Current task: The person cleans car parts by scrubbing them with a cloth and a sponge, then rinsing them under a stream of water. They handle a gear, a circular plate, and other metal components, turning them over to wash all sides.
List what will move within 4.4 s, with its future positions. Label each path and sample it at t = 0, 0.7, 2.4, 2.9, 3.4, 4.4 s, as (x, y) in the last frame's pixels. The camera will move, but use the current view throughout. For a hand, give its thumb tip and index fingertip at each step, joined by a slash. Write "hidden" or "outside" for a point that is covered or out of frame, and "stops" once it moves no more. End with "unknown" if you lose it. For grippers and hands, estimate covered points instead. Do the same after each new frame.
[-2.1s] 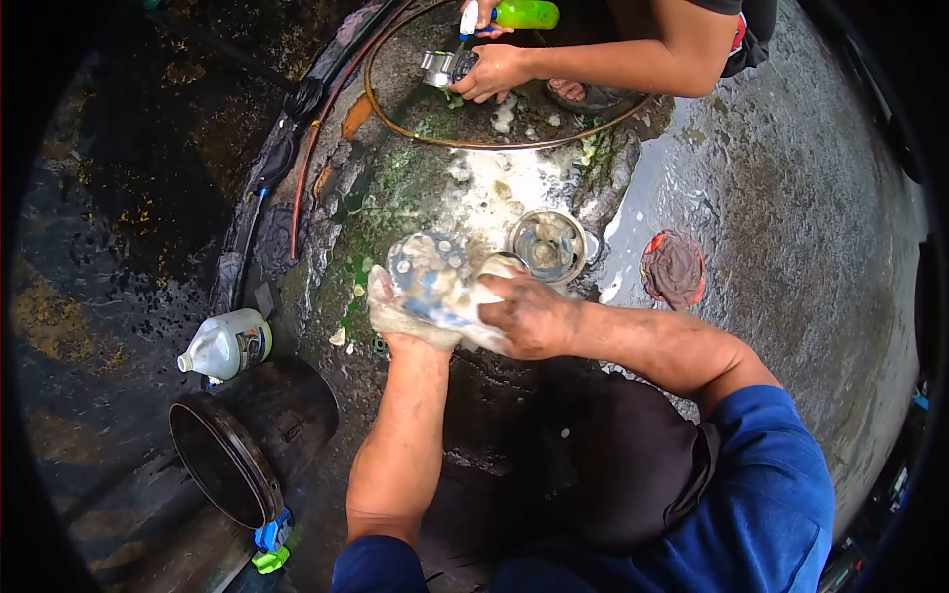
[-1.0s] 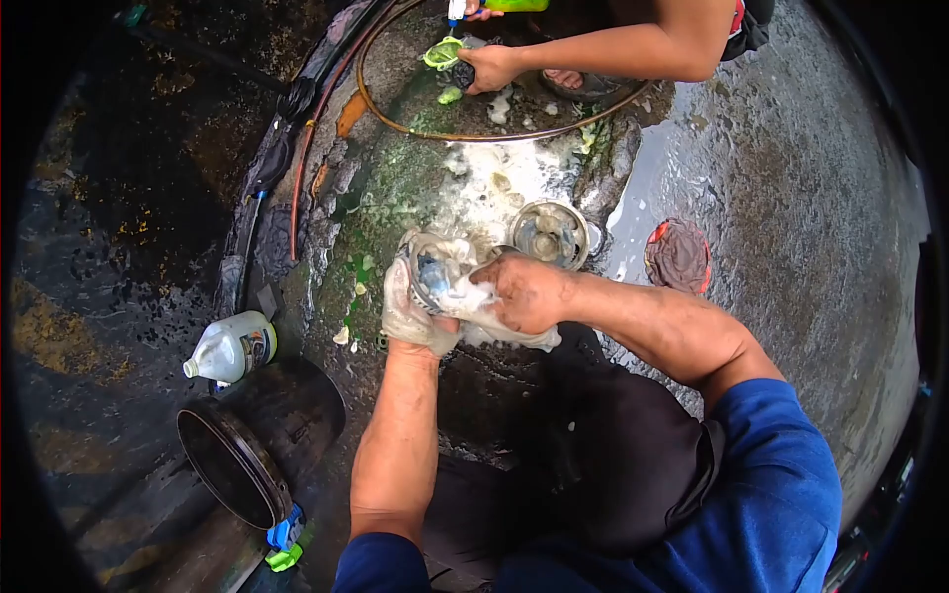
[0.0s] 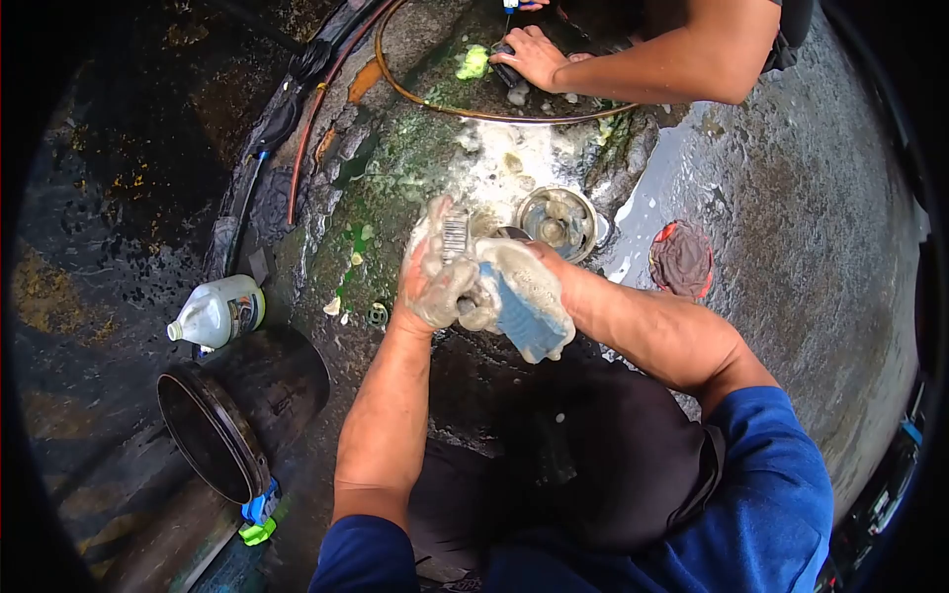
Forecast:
blue sponge: (522, 304) (523, 217) (483, 267) (460, 262) (467, 285) (467, 298)
round metal plate: (452, 243) (469, 260) hidden hidden hidden hidden
small metal gear: hidden hidden (435, 244) (438, 262) (443, 279) (315, 303)
left hand: (458, 252)/(456, 210) (491, 260)/(461, 249) (455, 233)/(440, 216) (434, 235)/(455, 243) (464, 255)/(461, 247) (297, 298)/(299, 284)
right hand: (472, 267)/(459, 267) (546, 224)/(535, 199) (477, 279)/(465, 268) (490, 277)/(477, 269) (490, 298)/(477, 286) (452, 260)/(435, 268)

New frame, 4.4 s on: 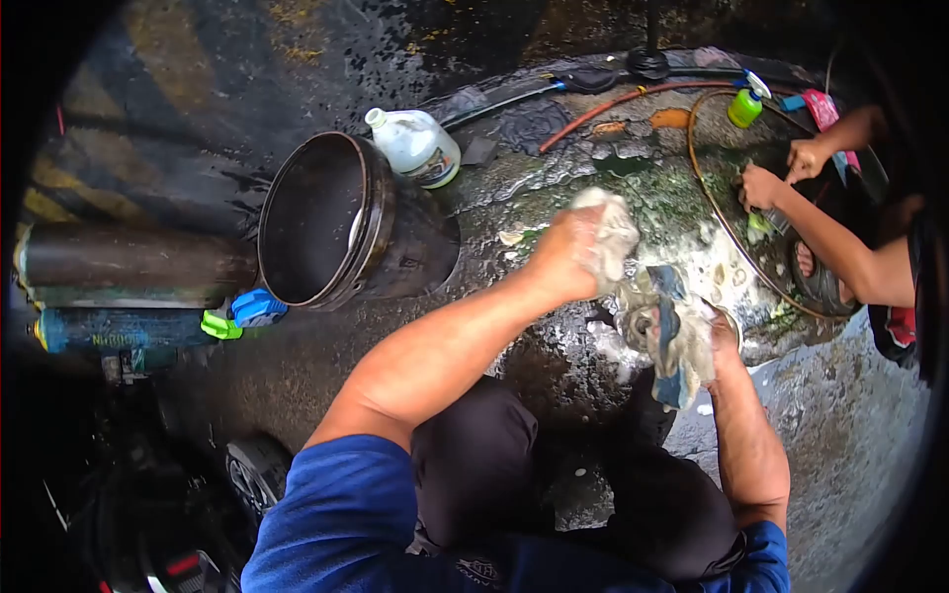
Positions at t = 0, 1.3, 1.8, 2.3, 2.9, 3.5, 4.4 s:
blue sponge: (675, 334) (351, 204) (412, 217) (344, 268) (670, 172) (710, 278) (708, 310)
small metal gear: (611, 234) (294, 327) (330, 360) (296, 304) (354, 248) (516, 269) (691, 303)
left hand: (602, 216)/(614, 211) (294, 322)/(296, 316) (343, 358)/(329, 351) (291, 295)/(299, 297) (370, 230)/(372, 219) (705, 286)/(708, 287) (711, 287)/(711, 281)
right hand: (691, 302)/(673, 296) (345, 226)/(347, 190) (419, 259)/(414, 242) (346, 279)/(338, 265) (667, 170)/(644, 134) (706, 322)/(716, 290) (714, 315)/(723, 288)

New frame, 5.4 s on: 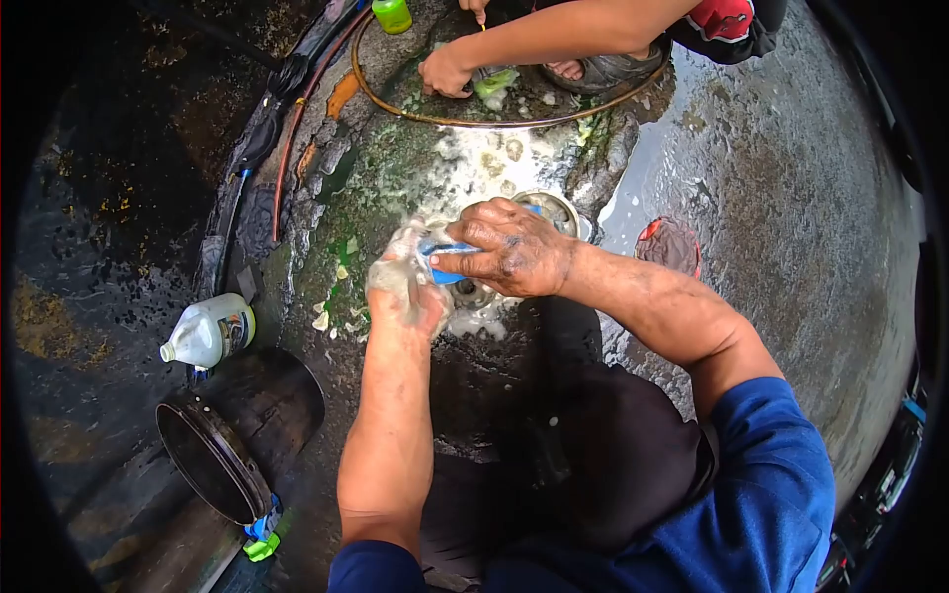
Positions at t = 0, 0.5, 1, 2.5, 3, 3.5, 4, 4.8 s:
blue sponge: (457, 259) (510, 311) (481, 252) (460, 257) (489, 270) (482, 273) (480, 274) (442, 278)
small metal gear: (420, 264) (442, 261) (440, 259) (408, 274) (439, 276) (430, 282) (428, 287) (420, 272)
left hand: (411, 234)/(428, 218) (449, 273)/(437, 232) (423, 239)/(440, 232) (401, 225)/(412, 216) (442, 225)/(447, 216) (431, 232)/(438, 222) (430, 234)/(436, 224) (415, 246)/(433, 243)
right hand: (477, 273)/(442, 259) (468, 261)/(455, 264) (470, 287)/(472, 276) (719, 339)/(717, 333) (721, 462)/(710, 426) (708, 464)/(697, 435) (699, 477)/(702, 454) (467, 299)/(466, 285)

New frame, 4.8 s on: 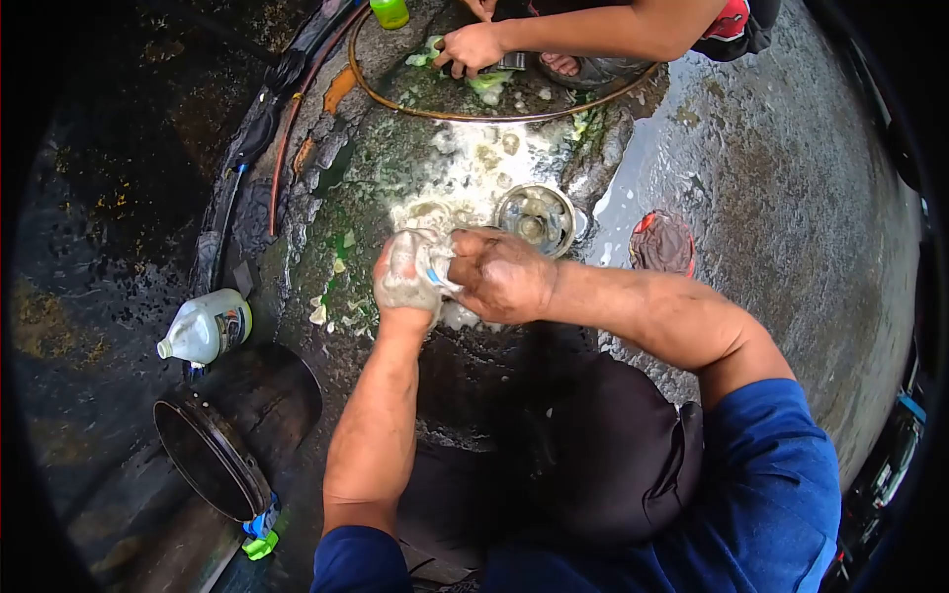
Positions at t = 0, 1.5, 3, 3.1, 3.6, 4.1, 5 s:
blue sponge: (442, 268) (468, 245) (446, 263) (461, 257) (424, 225) stops
small metal gear: (420, 262) (410, 247) hidden hidden hidden hidden (441, 264)
left hand: (416, 237)/(433, 234) (394, 247)/(407, 224) (421, 236)/(443, 216) (431, 239)/(452, 222) (416, 232)/(434, 209) (421, 230)/(439, 207) (416, 242)/(435, 221)
right hand: (467, 288)/(466, 275) (464, 225)/(455, 217) (455, 251)/(451, 229) (449, 232)/(446, 215) (445, 247)/(444, 226) (430, 224)/(435, 206) (467, 265)/(465, 232)

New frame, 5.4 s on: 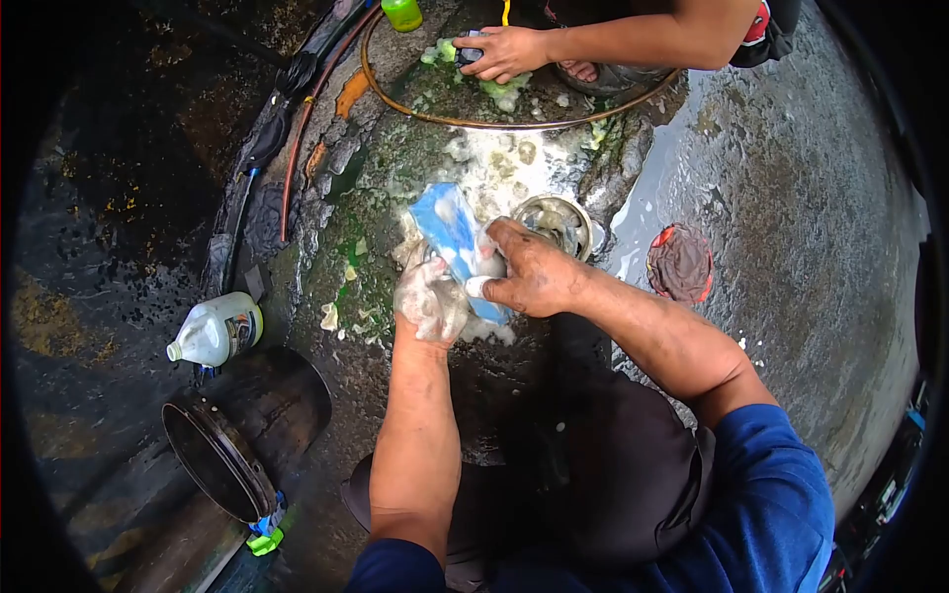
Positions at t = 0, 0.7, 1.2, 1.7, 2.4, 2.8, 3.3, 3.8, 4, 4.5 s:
blue sponge: (458, 248) (435, 221) (444, 241) (457, 247) (427, 246) (407, 240) (472, 225) (463, 282) (501, 324) (520, 271)
small metal gear: (439, 289) (431, 277) (439, 282) (438, 285) hidden hidden (394, 268) (433, 281) (434, 287) (449, 330)
left hand: (437, 257)/(452, 226) (456, 242)/(450, 213) (445, 246)/(455, 219) (459, 256)/(455, 223) (458, 276)/(436, 224) (383, 240)/(420, 208) (364, 253)/(401, 243) (415, 255)/(441, 251) (442, 274)/(443, 265) (443, 302)/(455, 307)
right hand: (494, 286)/(492, 228) (475, 257)/(459, 233) (477, 269)/(468, 254) (491, 271)/(477, 262) (479, 278)/(468, 266) (457, 272)/(441, 244) (513, 267)/(493, 236) (493, 300)/(471, 286) (471, 304)/(457, 293) (487, 341)/(479, 331)

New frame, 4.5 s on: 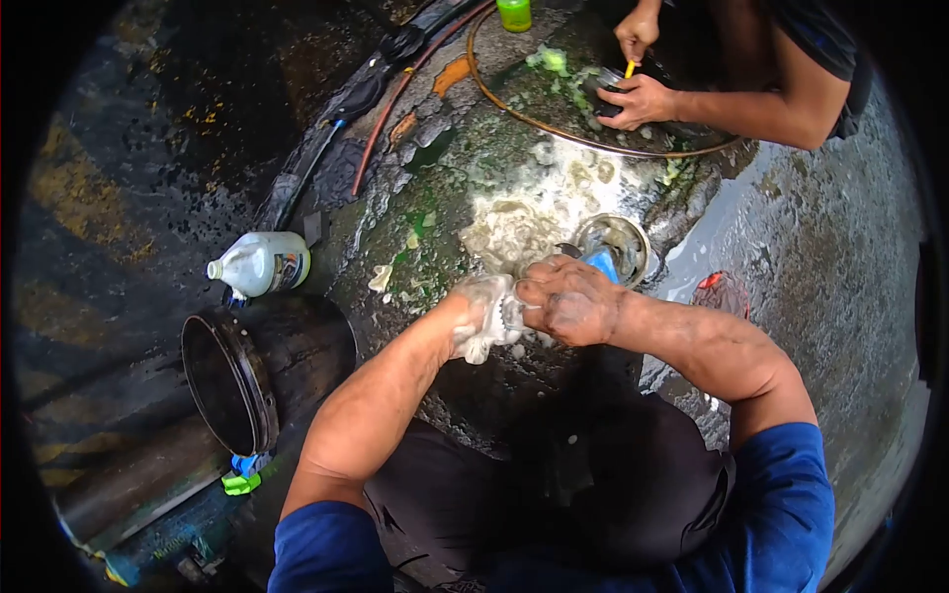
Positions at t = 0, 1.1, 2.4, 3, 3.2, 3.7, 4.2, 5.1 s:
blue sponge: (590, 270) (188, 410) hidden hidden hidden hidden hidden hidden
small metal gear: (507, 311) (465, 251) (281, 50) outside outside outside outside outside
left hand: (508, 284)/(518, 291) (197, 397)/(199, 387) (262, 41)/(266, 46) outside outside outside outside outside
right hand: (544, 326)/(541, 315) (452, 286)/(455, 250) unknown

